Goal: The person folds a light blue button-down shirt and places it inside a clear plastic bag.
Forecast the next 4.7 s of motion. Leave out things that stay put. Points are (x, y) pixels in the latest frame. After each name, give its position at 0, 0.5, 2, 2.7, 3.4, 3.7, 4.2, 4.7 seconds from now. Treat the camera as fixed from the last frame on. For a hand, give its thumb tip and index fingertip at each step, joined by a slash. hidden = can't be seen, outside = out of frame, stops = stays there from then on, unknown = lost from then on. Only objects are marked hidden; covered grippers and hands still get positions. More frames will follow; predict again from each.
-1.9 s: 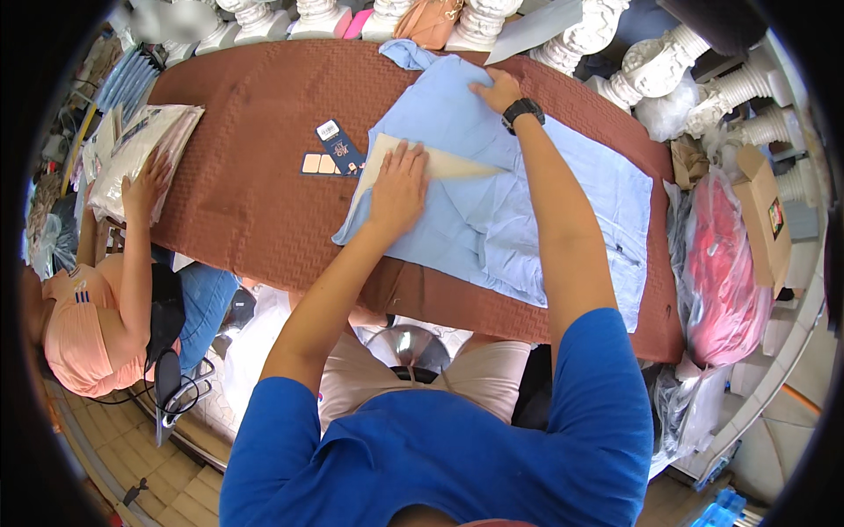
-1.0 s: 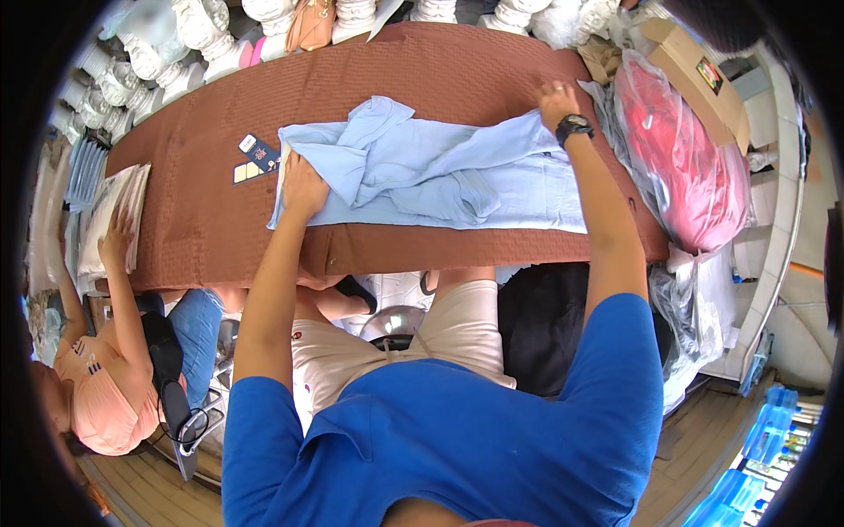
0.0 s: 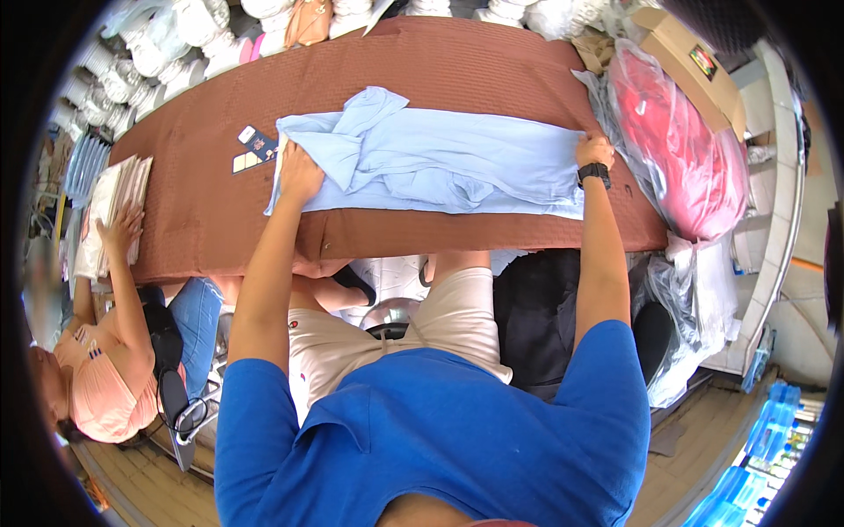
light blue shirt: (433, 161) (426, 157) (417, 157) (422, 158) (416, 158) (412, 160) (426, 160) (426, 164)
left hand: (327, 155)/(314, 138) (304, 159)/(310, 137) (290, 158)/(293, 144) (294, 155)/(297, 139) (296, 151)/(293, 135) (288, 145)/(292, 133) (291, 120)/(285, 116) (393, 164)/(393, 127)
right hand: (576, 139)/(585, 136) (318, 164)/(320, 142) (485, 134)/(479, 131) (473, 146)/(486, 131) (485, 121)/(494, 108) (424, 138)/(429, 118) (444, 135)/(457, 114) (567, 154)/(583, 154)

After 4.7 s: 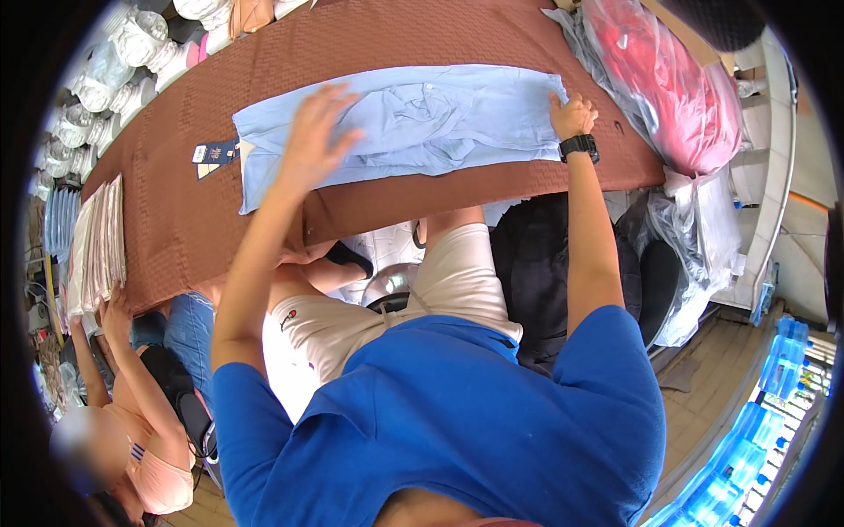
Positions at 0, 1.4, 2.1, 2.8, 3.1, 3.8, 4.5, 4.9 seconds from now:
light blue shirt: (402, 125) (415, 120) (390, 124) (387, 120) (370, 127) (315, 135) (318, 139) (314, 144)
left hand: (364, 132)/(357, 94) (525, 128)/(523, 98) (479, 109)/(468, 73) (505, 119)/(491, 98) (480, 69)/(477, 84) (265, 128)/(275, 125) (270, 178)/(243, 169) (275, 192)/(254, 198)
right hand: (551, 95)/(569, 94) (552, 111)/(558, 108) (518, 107)/(521, 92) (503, 113)/(515, 102) (473, 104)/(465, 87) (420, 114)/(412, 109) (269, 98)/(263, 91) (265, 115)/(266, 103)

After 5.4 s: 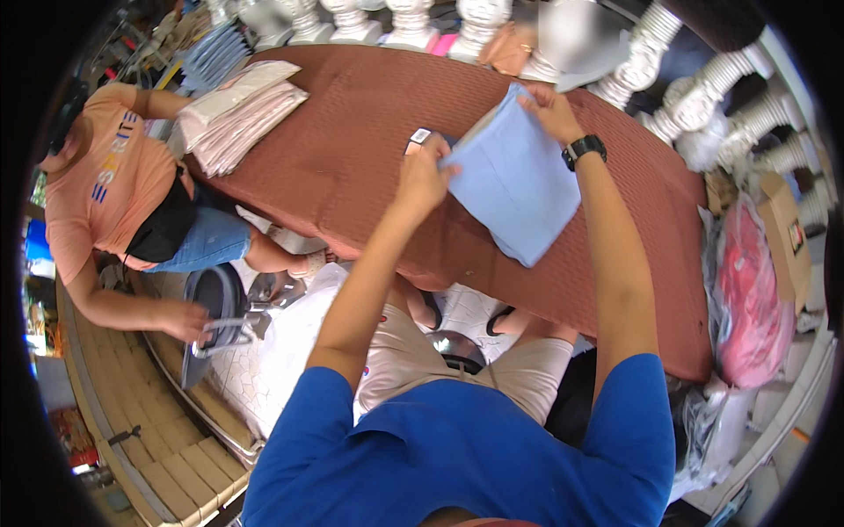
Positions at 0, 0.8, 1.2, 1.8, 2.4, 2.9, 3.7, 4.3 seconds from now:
light blue shirt: (514, 178) (535, 224) (526, 213) (524, 214) (525, 220) (524, 221) (533, 221) (533, 221)
navy and white hang tags: (419, 138) (561, 223) (561, 223) (561, 223) (561, 223) (546, 219) (523, 190) (517, 192)
left hand: (459, 166)/(445, 156) (459, 266)/(475, 258) (487, 165)/(474, 160) (502, 158)/(487, 153) (516, 161)/(517, 139) (533, 210)/(537, 181) (513, 198)/(500, 169) (504, 222)/(497, 211)
right hand: (519, 97)/(517, 96) (575, 294)/(575, 277) (579, 216)/(591, 204) (573, 214)/(582, 207) (579, 201)/(586, 189) (541, 216)/(557, 182) (559, 212)/(570, 200) (551, 267)/(555, 255)

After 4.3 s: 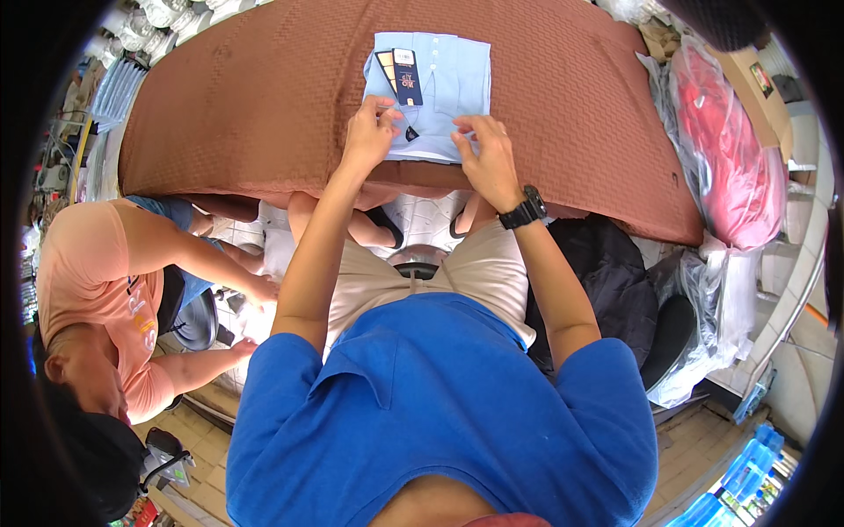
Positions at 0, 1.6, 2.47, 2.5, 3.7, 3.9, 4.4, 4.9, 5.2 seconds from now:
navy and white hang tags: (404, 76) (420, 71) (419, 91) stops
left hand: (398, 109)/(391, 103) (402, 117)/(397, 106) (353, 67)/(347, 66) (359, 64)/(353, 63) (424, 62)/(421, 36) (431, 76)/(430, 49) (422, 55)/(425, 36) (410, 59)/(413, 39) (429, 116)/(435, 89)
right hand: (459, 136)/(460, 122) (405, 73)/(403, 67) (479, 100)/(494, 90) (478, 96)/(493, 87) (451, 74)/(461, 46) (437, 85)/(442, 58) (440, 64)/(443, 39) (449, 67)/(457, 40) (433, 125)/(440, 92)

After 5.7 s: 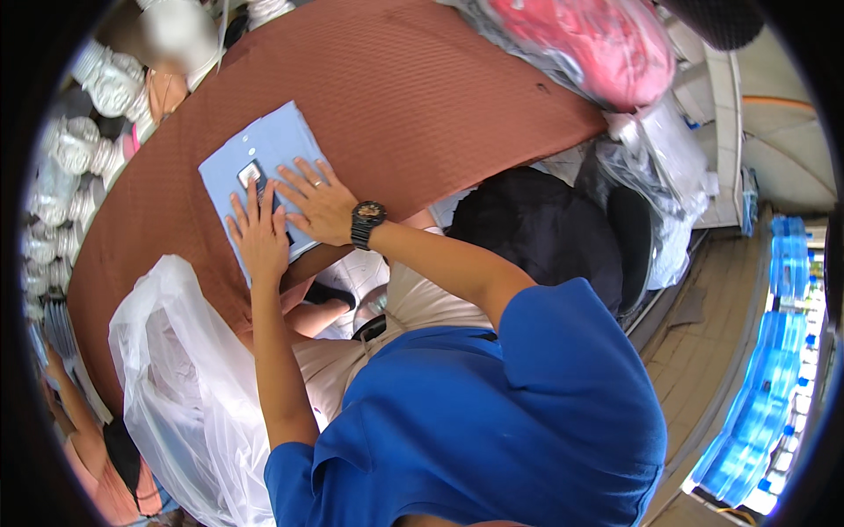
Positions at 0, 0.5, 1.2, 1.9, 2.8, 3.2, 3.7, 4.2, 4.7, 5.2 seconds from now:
light blue shirt: (269, 184) (277, 189) (273, 202) (273, 202) (273, 202) (273, 202) (275, 195) (288, 194) (300, 198) (301, 206)
clear plastic bag: hidden hidden (625, 141) (211, 58) (238, 112) (234, 114) (231, 107) (236, 100) (236, 102) (237, 115)
navy and white hang tags: (257, 187) (257, 187) (257, 187) (257, 187) (257, 187) (257, 187) (257, 187) (274, 193) (285, 202) (281, 205)
left hand: (280, 208)/(273, 181) (331, 202)/(316, 170) (380, 203)/(358, 174) (280, 96)/(293, 73) (213, 162)/(183, 144) (258, 159)/(265, 146) (217, 146)/(229, 116) (211, 142)/(224, 112) (223, 143)/(230, 113) (264, 166)/(278, 130)
right hand: (293, 216)/(281, 179) (419, 188)/(422, 152) (621, 82)/(622, 80) outside (279, 125)/(292, 117) (275, 116)/(283, 108) (279, 149)/(303, 131) (297, 145)/(299, 134) (322, 157)/(320, 140) (309, 151)/(307, 136)

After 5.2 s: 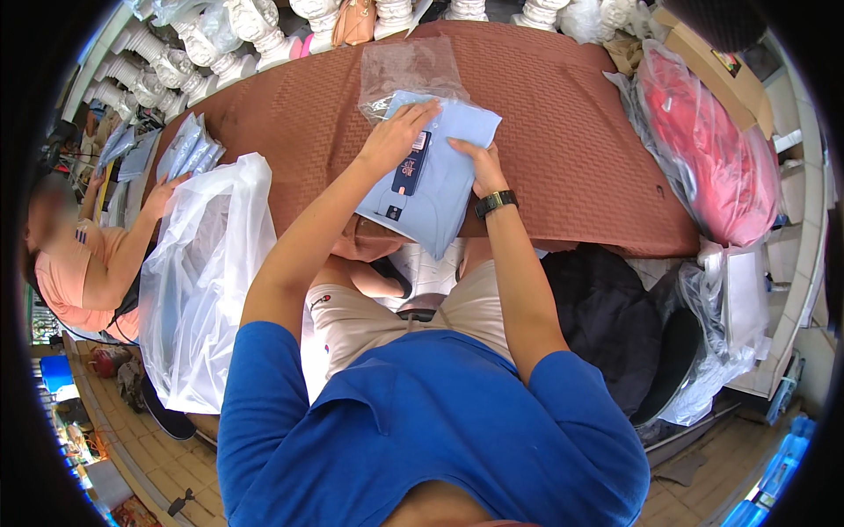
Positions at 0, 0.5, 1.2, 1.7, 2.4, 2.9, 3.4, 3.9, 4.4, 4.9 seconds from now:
clear plastic bag: (411, 76) (408, 73) (407, 75) (403, 78) (435, 71) (457, 70) (462, 68) (463, 68) (460, 63) (450, 73)
left hand: (411, 129)/(437, 108) (377, 110)/(393, 88) (363, 82)/(380, 61) (356, 82)/(381, 60) (424, 102)/(449, 79) (419, 107)/(443, 82) (412, 98)/(434, 82) (413, 86)/(427, 70) (404, 68)/(416, 52) (423, 116)/(449, 98)
right hand: (453, 139)/(457, 127) (460, 135)/(460, 123) (486, 129)/(513, 116) (402, 90)/(403, 75) (430, 76)/(436, 70) (448, 115)/(447, 104) (485, 159)/(500, 164) (463, 145)/(470, 138) (461, 151)/(470, 135) (467, 153)/(480, 137)

